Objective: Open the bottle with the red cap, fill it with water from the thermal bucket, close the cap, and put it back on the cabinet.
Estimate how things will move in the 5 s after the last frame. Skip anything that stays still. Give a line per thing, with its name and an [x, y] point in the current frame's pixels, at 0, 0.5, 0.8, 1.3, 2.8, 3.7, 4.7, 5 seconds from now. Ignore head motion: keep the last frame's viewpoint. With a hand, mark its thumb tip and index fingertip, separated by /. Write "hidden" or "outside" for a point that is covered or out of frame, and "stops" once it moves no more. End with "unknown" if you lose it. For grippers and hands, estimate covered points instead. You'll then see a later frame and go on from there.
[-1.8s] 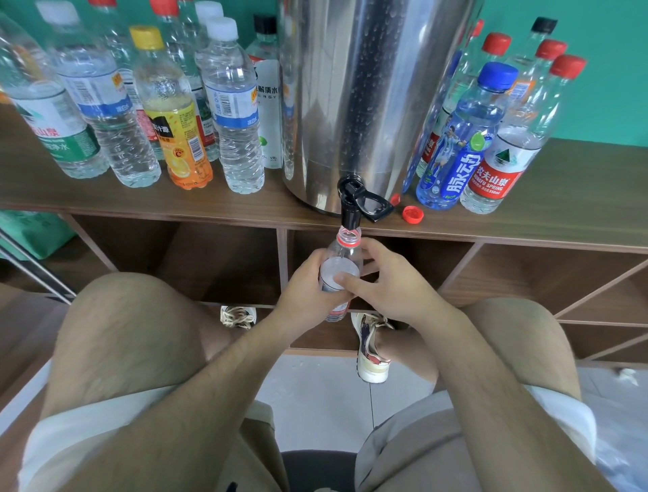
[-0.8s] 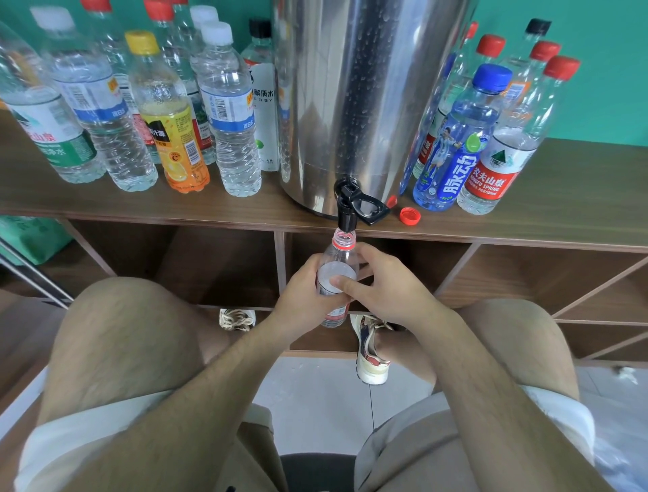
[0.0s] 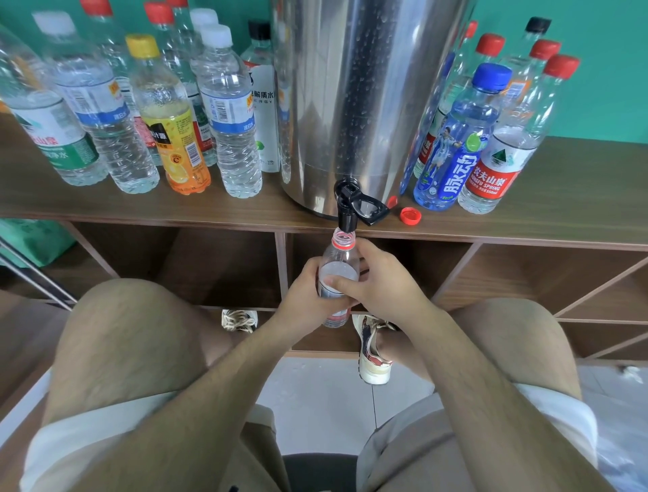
left hand: [355, 296]/[333, 260] [353, 309]/[336, 272] [353, 310]/[335, 273] [351, 315]/[336, 279] [351, 321]/[338, 283] [356, 306]/[336, 272] [355, 297]/[335, 266] [357, 296]/[336, 266]
right hand: [325, 278]/[339, 244] [322, 283]/[342, 238] [324, 288]/[341, 254] [323, 292]/[340, 258] [323, 292]/[340, 261] [323, 294]/[340, 264] [323, 277]/[345, 245] [324, 277]/[344, 247]

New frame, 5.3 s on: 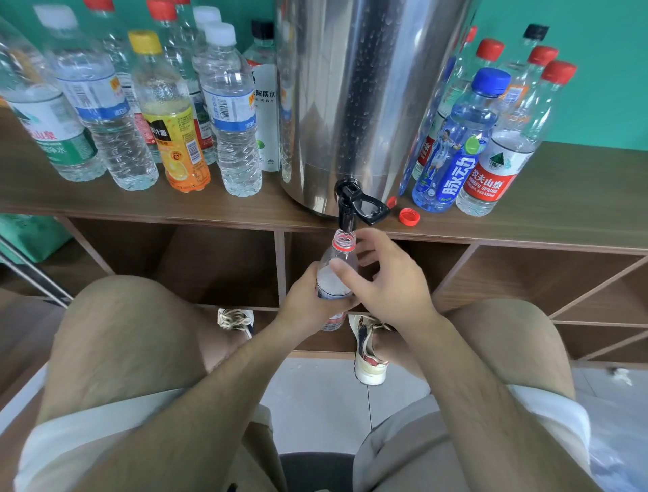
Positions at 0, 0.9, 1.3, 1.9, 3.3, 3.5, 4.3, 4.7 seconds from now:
right hand: [335, 260]/[354, 233] [375, 220]/[366, 205] [376, 220]/[367, 205] [378, 222]/[369, 204] [374, 224]/[369, 208] [374, 225]/[371, 206] [400, 219]/[417, 212] [384, 221]/[398, 210]

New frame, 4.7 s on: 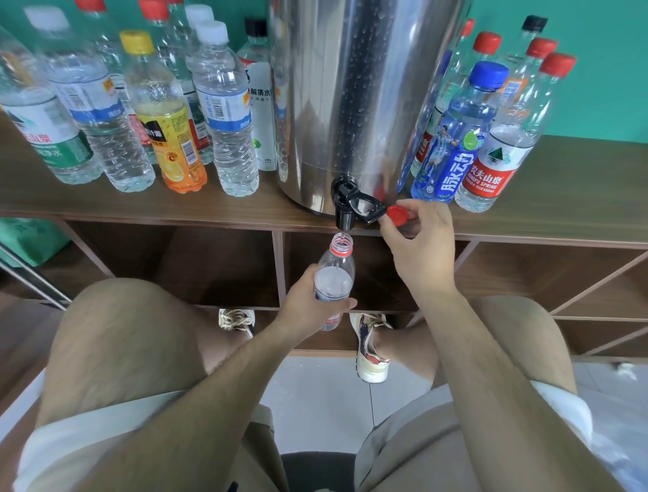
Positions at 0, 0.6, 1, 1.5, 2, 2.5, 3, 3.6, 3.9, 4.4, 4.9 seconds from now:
red bottle cap: [397, 214] [409, 223] [420, 232] [408, 211] [392, 209] stops
right hand: [382, 219]/[396, 207] [398, 209]/[393, 196] [401, 203]/[392, 199] [378, 214]/[364, 193] [391, 218]/[363, 194] [388, 222]/[354, 199] [389, 218]/[355, 198] [392, 223]/[355, 199] stops

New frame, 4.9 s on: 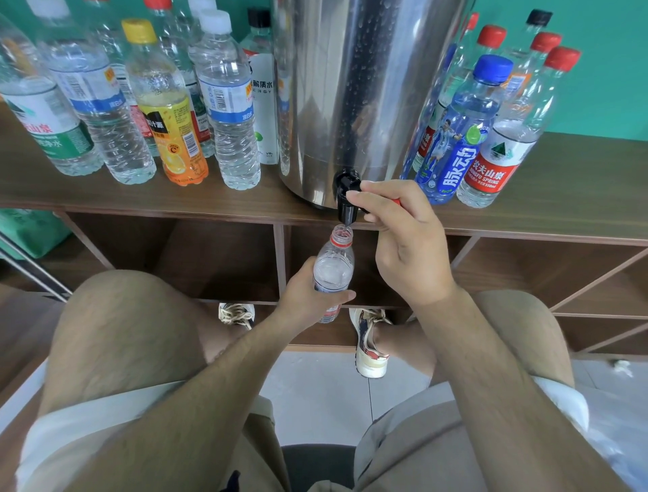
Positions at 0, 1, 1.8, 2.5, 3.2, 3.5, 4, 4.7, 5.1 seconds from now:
clear water bottle with red, white and landscape-picture label: [333, 273] [333, 270] [334, 268] [339, 282] [348, 288] [348, 290] [341, 293] [378, 273] [477, 217]
red bottle cap: [396, 201] [396, 181] [411, 212] [422, 234] [376, 249] [380, 248] [385, 246] [426, 215] [538, 133]
black tap lever: [358, 189] [353, 184] [352, 163] stops
left hand: [353, 292]/[330, 258] [354, 289]/[331, 255] [355, 287]/[332, 252] [361, 303]/[339, 267] [367, 312]/[350, 271] [365, 315]/[355, 271] [352, 320]/[362, 273] [393, 298]/[378, 261] [514, 240]/[473, 196]
right hand: [396, 217]/[360, 190] [394, 195]/[357, 181] [386, 151]/[372, 141] [409, 230]/[405, 222] [368, 257]/[358, 237] [384, 259]/[365, 242] [370, 255]/[399, 246] [417, 198]/[447, 236] [469, 204]/[496, 179]

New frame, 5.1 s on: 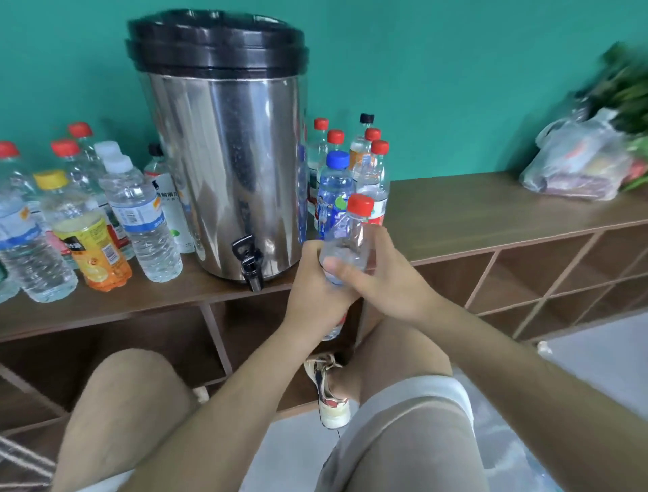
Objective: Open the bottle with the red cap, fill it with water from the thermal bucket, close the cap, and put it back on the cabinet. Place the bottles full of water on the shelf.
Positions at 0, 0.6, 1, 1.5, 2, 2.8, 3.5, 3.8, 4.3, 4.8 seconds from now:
clear water bottle with red, white and landscape-picture label: [342, 266] [423, 195] [425, 195] [439, 198] [255, 125] hidden hidden hidden hidden hidden
red bottle cap: [360, 205] [440, 130] [442, 140] [455, 138] outside hidden hidden hidden hidden hidden
red-capped water bottle with red and white mountain label: [374, 190] [374, 190] [373, 194] [392, 196] [160, 146] hidden hidden hidden hidden hidden
left hand: [372, 276]/[342, 250] [420, 146]/[384, 116] [399, 180]/[369, 142] [415, 201]/[391, 178] [209, 150]/[112, 61] unknown
right hand: [325, 261]/[345, 238] [391, 230]/[415, 207] [394, 226]/[420, 204] [407, 228]/[431, 205] [225, 200]/[253, 143] unknown

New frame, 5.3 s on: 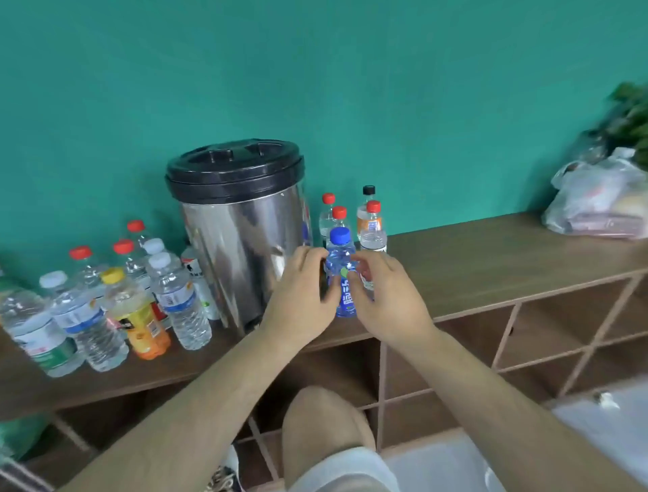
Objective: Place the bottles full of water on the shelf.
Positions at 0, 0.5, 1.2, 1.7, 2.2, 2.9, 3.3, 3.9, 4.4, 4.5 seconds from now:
blue drink bottle with blue cap: [342, 272] [342, 265] [341, 244] outside outside outside outside hidden hidden hidden
slim-necked red-capped bottle with red and white label: [373, 243] [373, 245] [386, 215] outside outside outside outside hidden hidden hidden
left hand: [335, 281]/[328, 256] [361, 270]/[325, 254] [366, 243]/[338, 223] outside outside outside outside [165, 260]/[161, 249] [364, 244]/[333, 216] [362, 241]/[324, 219]
right hand: [354, 278]/[355, 262] [359, 261]/[382, 250] [367, 240]/[384, 218] outside outside outside outside [221, 256]/[220, 235] [381, 249]/[386, 243] [375, 245]/[385, 237]

